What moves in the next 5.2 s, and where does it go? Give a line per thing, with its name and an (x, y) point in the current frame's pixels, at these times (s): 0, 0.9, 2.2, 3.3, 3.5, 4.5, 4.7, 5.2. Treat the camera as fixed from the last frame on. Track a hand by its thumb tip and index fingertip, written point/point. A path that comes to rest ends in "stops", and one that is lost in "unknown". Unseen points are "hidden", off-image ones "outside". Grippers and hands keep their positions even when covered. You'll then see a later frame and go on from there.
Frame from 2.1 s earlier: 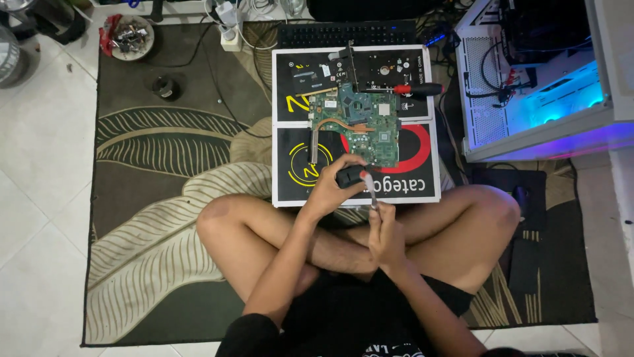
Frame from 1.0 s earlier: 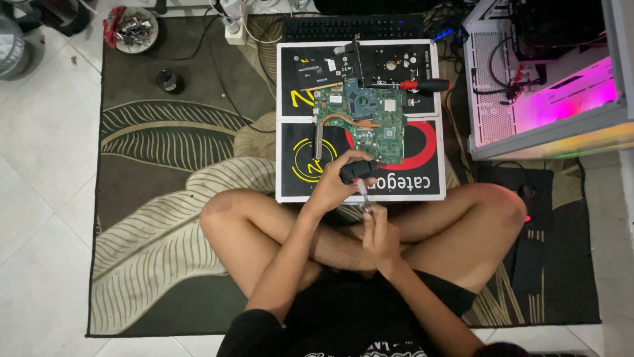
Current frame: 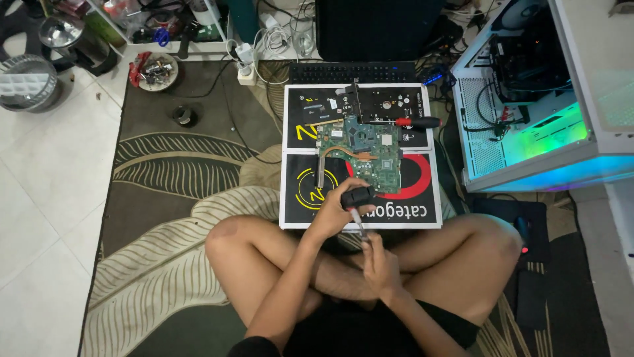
toothbrush with white head: (362, 228) (365, 219) (417, 175) (381, 218) (404, 187) (383, 211) (396, 186) (393, 178)
left hand: (373, 212)/(367, 188) (373, 212)/(368, 190) (359, 221)/(368, 186) (359, 225)/(359, 193) (360, 224)/(360, 192) (346, 222)/(349, 189) stops
right hand: (365, 248)/(366, 235) (367, 237)/(369, 224) (412, 177)/(412, 172) (380, 216)/(398, 209) (402, 188)/(421, 186) (383, 213)/(397, 204) (404, 187)/(415, 183) (398, 179)/(415, 173)

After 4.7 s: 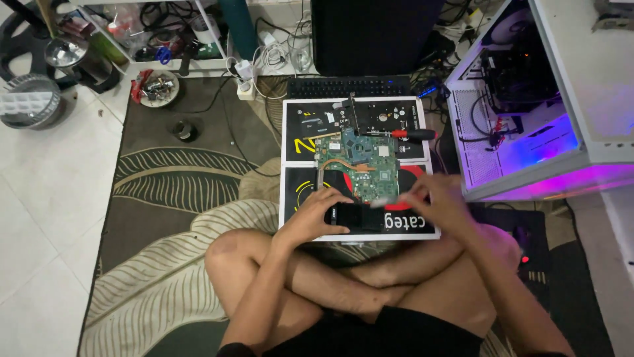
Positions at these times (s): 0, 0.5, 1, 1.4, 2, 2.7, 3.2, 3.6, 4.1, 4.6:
toothbrush with white head: (396, 199) (393, 191) (382, 212) (385, 197) (370, 218) (374, 204) (369, 219) (372, 191) (372, 181) (351, 215)
left hand: (348, 234)/(350, 204) (348, 234)/(353, 203) (349, 236)/(353, 206) (351, 237)/(354, 206) (346, 238)/(354, 196) (345, 237)/(352, 191) (343, 232)/(344, 198) (343, 235)/(343, 203) stops
right hand: (404, 200)/(415, 197) (398, 192)/(415, 187) (384, 214)/(401, 208) (387, 198)/(405, 190) (377, 208)/(390, 202) (379, 203)/(395, 198) (369, 217)/(383, 206) (374, 190)/(393, 186) (377, 184)/(391, 175) (353, 216)/(364, 204)

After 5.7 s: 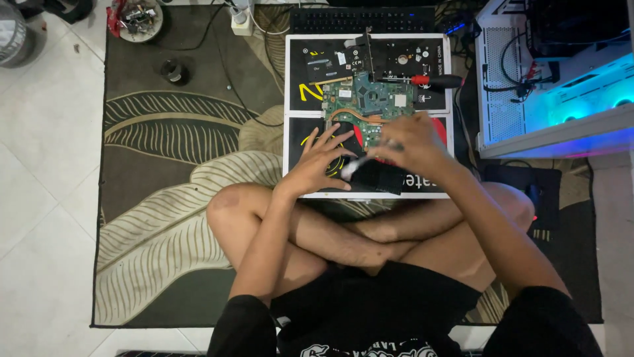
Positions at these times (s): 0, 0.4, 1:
right hand: (372, 152)/(384, 144) (364, 158)/(380, 145) (377, 162)/(393, 159)

